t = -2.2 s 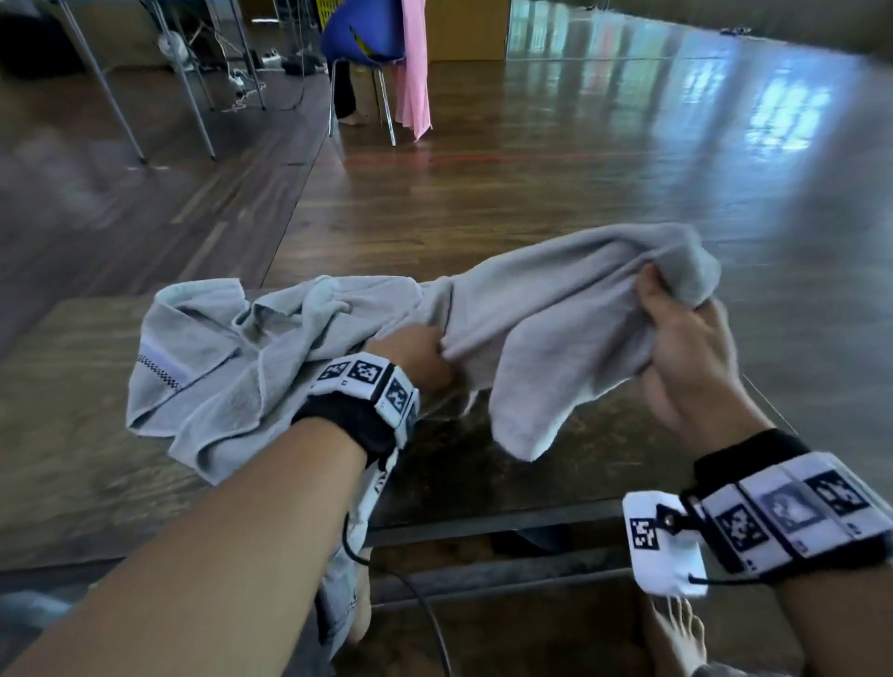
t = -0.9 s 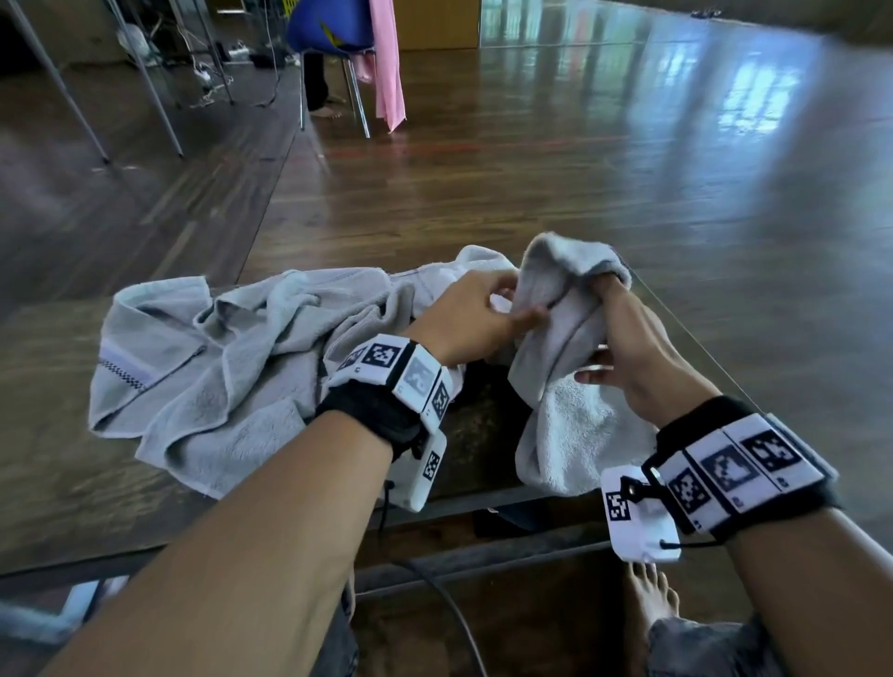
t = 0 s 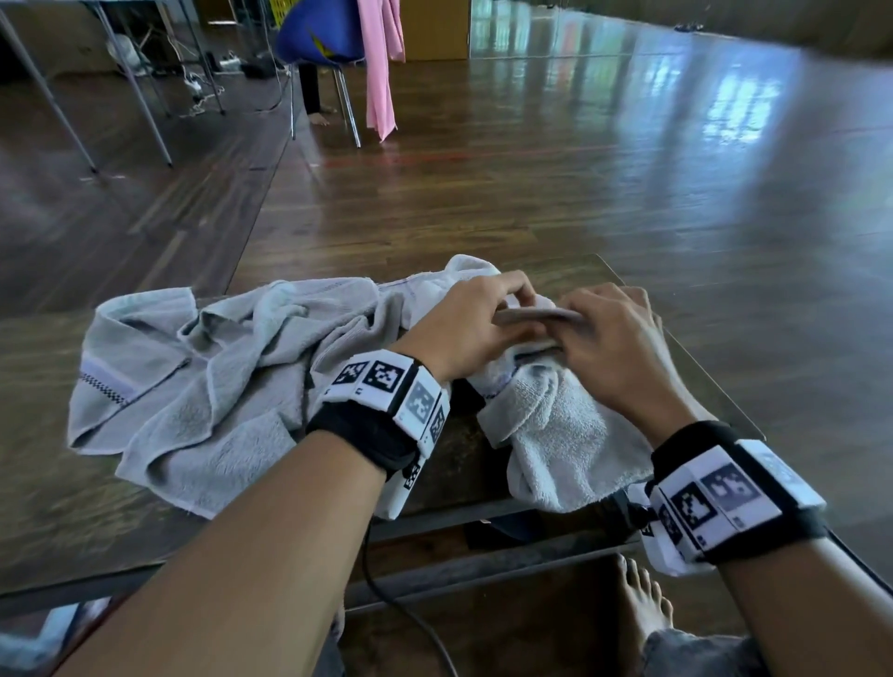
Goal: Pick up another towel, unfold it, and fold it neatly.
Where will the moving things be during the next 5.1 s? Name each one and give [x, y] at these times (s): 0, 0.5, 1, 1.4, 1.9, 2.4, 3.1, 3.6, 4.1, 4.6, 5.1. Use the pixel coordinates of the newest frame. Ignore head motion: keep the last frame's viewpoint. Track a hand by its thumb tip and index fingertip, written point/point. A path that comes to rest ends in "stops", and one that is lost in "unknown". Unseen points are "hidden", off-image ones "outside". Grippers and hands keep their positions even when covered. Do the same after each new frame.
grey towel with checkered stripe: [551, 398] [548, 375] [547, 364] [546, 425] [552, 434] [514, 408] [413, 216] [419, 228] [406, 242] [441, 230] [474, 327]
left hand: [548, 324]/[524, 322] [417, 309]/[432, 315] [441, 222]/[447, 251] [506, 411]/[490, 421] [541, 410]/[529, 414] [521, 354]/[507, 356] [315, 187]/[323, 189] [330, 211]/[334, 215] [318, 223]/[324, 233] [317, 198]/[332, 215] [355, 269]/[361, 293]
right hand: [550, 320]/[555, 328] [658, 289]/[644, 300] [663, 299]/[654, 319] [578, 413]/[582, 437] [580, 371]/[581, 381] [540, 334]/[551, 347] [510, 157]/[504, 164] [507, 190]/[505, 187] [509, 216]/[498, 216] [578, 215]/[556, 207] [619, 286]/[595, 298]

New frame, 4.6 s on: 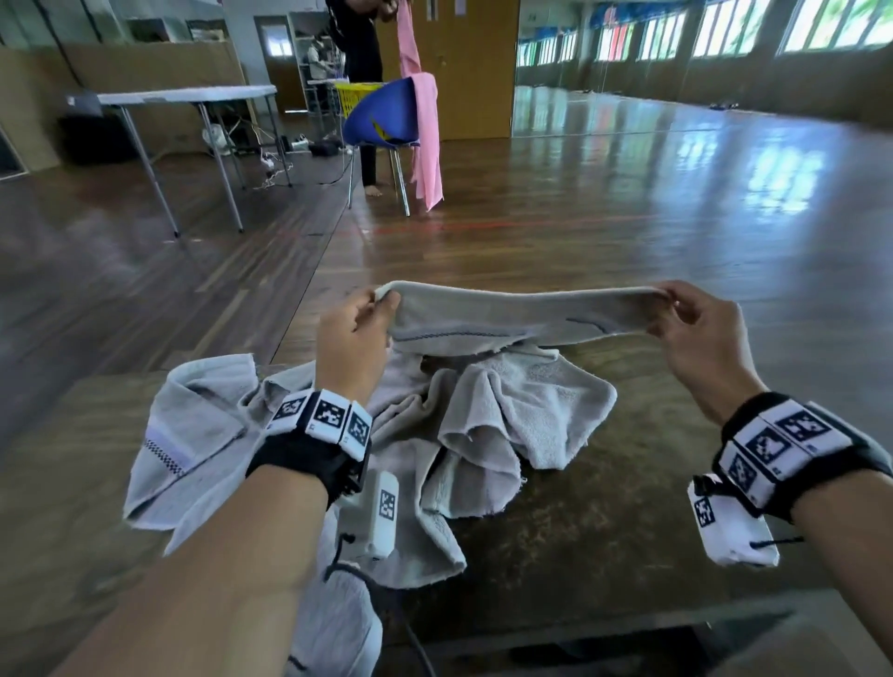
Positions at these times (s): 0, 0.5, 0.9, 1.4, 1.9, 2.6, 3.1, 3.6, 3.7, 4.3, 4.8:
grey towel with checkered stripe: [509, 318] [550, 429] [528, 464] [497, 455] [527, 450] [534, 468] [530, 493] [539, 499] [540, 519] [586, 526] [595, 508]
left hand: [391, 288]/[403, 302] [426, 361]/[430, 385] [411, 384]/[385, 412] [405, 384]/[393, 408] [411, 388]/[410, 393] [426, 341]/[418, 370] [438, 376]/[418, 392] [490, 407]/[476, 387] [548, 431]/[551, 401] [612, 420]/[623, 417] [619, 397]/[616, 407]
right hand: [651, 306]/[629, 299] [719, 399]/[685, 405] [644, 434]/[651, 464] [589, 403]/[593, 420] [662, 389]/[642, 404] [638, 350]/[642, 366] [603, 411]/[612, 423] [606, 421]/[601, 414] [598, 445]/[589, 441] [627, 433]/[617, 408] [630, 388]/[610, 376]

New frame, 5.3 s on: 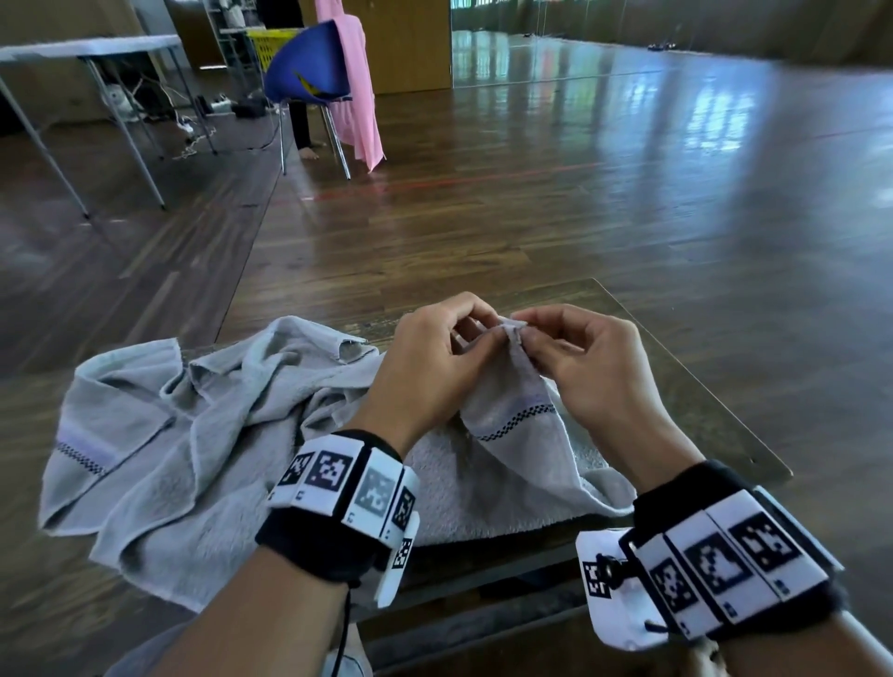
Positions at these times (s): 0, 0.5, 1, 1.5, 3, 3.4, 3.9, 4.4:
grey towel with checkered stripe: [509, 454] [516, 453] [519, 453] [515, 462] [500, 434] [497, 438] [505, 439] [522, 320]
left hand: [509, 327]/[503, 333] [522, 324]/[515, 324] [521, 329]/[515, 325] [526, 336]/[510, 337] [377, 343]/[373, 361] [373, 345]/[375, 339] [382, 350]/[370, 344] [324, 148]/[322, 157]
right hand: [520, 332]/[511, 324] [531, 331]/[528, 326] [532, 332]/[531, 327] [514, 344]/[517, 335] [661, 309]/[656, 305] [663, 319]/[661, 322] [676, 327]/[671, 333] [764, 142]/[763, 143]

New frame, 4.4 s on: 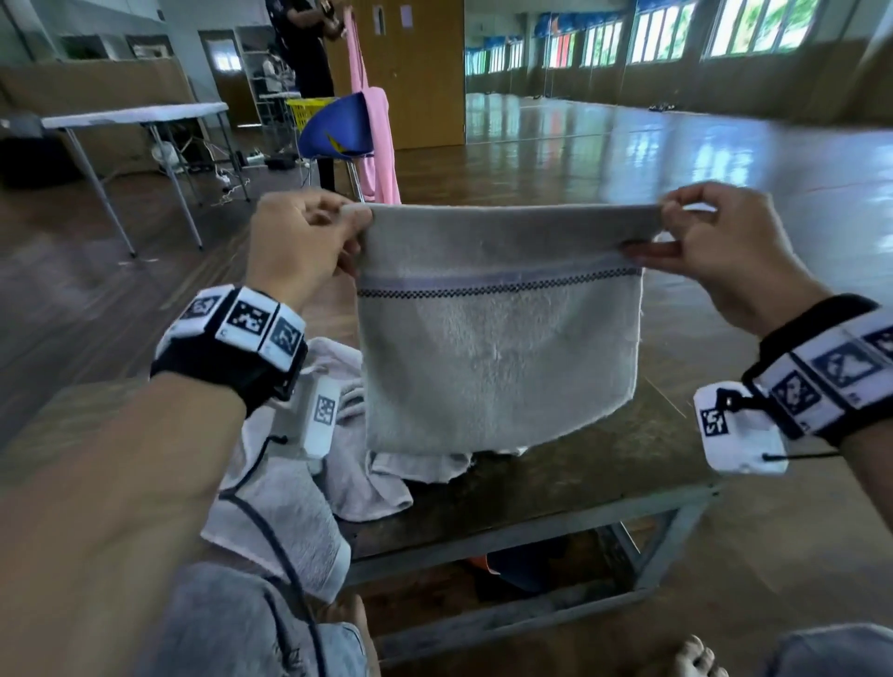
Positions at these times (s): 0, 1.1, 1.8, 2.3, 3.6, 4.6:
grey towel with checkered stripe: [500, 328] [520, 434] [510, 431] [494, 311] [494, 396] [497, 398]
left hand: [367, 212]/[366, 217] [413, 376]/[404, 388] [418, 382]/[414, 388] [378, 282]/[376, 278] [389, 405]/[374, 415] [464, 424]/[464, 422]
right hand: [662, 209]/[659, 211] [636, 394]/[632, 395] [595, 404]/[597, 405] [625, 280]/[627, 275] [617, 405]/[630, 435] [530, 430]/[537, 428]

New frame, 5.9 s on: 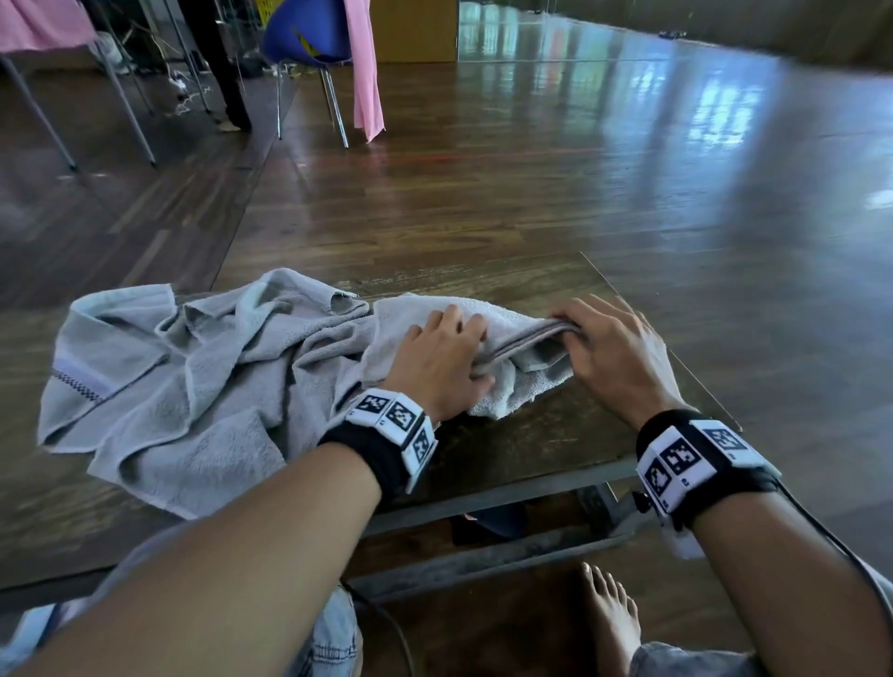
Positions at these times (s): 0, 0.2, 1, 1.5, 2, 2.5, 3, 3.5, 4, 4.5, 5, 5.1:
grey towel with checkered stripe: [495, 335] [503, 330] [503, 383] [499, 390] [498, 391] [491, 383] [503, 391] [509, 391] [568, 384] stops
left hand: [492, 373]/[480, 341] [454, 336]/[458, 328] [472, 354]/[462, 354] [501, 376]/[484, 334] [482, 418]/[430, 335] [438, 427]/[392, 321] [411, 371]/[359, 357] [403, 353]/[391, 358] [581, 324]/[587, 331] [613, 454]/[604, 386] [619, 407]/[597, 376] [607, 397]/[590, 364]
right hand: [568, 333]/[550, 318] [585, 339]/[571, 325] [539, 366]/[530, 356] [501, 380]/[513, 338] [523, 378]/[569, 345] [493, 355]/[531, 312] [444, 401]/[460, 348] [448, 402]/[457, 349] [586, 362]/[581, 358] [615, 392]/[637, 360] [630, 397]/[637, 377] [633, 396]/[637, 380]

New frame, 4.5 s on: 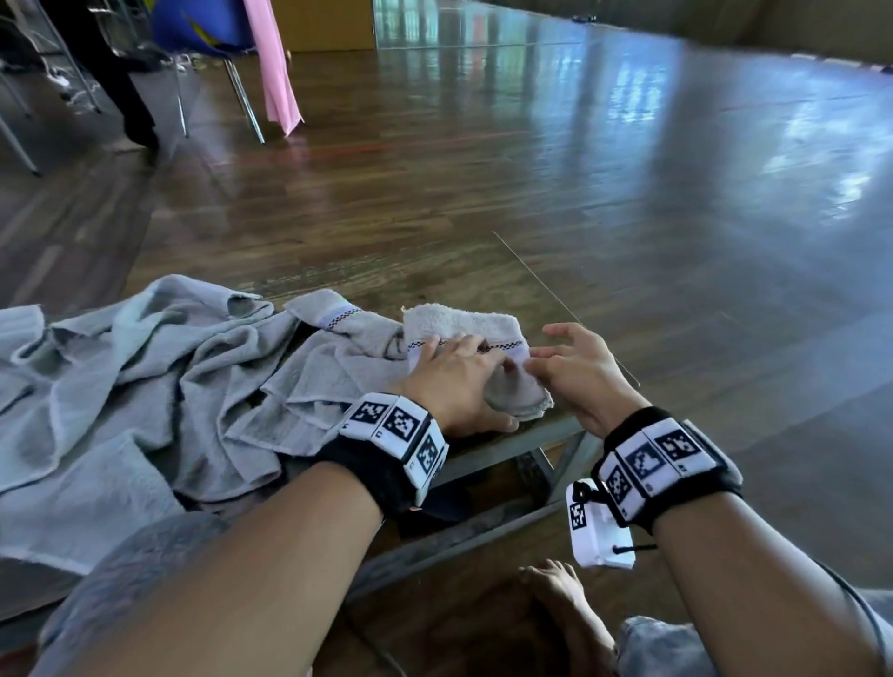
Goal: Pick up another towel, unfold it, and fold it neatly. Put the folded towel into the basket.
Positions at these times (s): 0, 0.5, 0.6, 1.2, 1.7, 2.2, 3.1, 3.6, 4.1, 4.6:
grey towel with checkered stripe: [477, 356] [479, 361] [479, 361] [467, 363] [465, 366] [461, 369] [469, 369] [451, 326] [12, 293] outside
left hand: [519, 424]/[510, 360] [521, 378]/[504, 350] [510, 369]/[497, 339] [477, 362]/[460, 321] [461, 353]/[435, 317] [442, 353]/[413, 319] [441, 347]/[415, 349] [443, 288]/[429, 301] outside outside
right hand: [522, 364]/[542, 331] [536, 367]/[542, 347] [538, 366]/[542, 350] [481, 353]/[480, 325] [482, 353]/[499, 321] [481, 349]/[506, 321] [515, 366]/[535, 345] [499, 270]/[497, 334] [102, 155]/[132, 197] outside

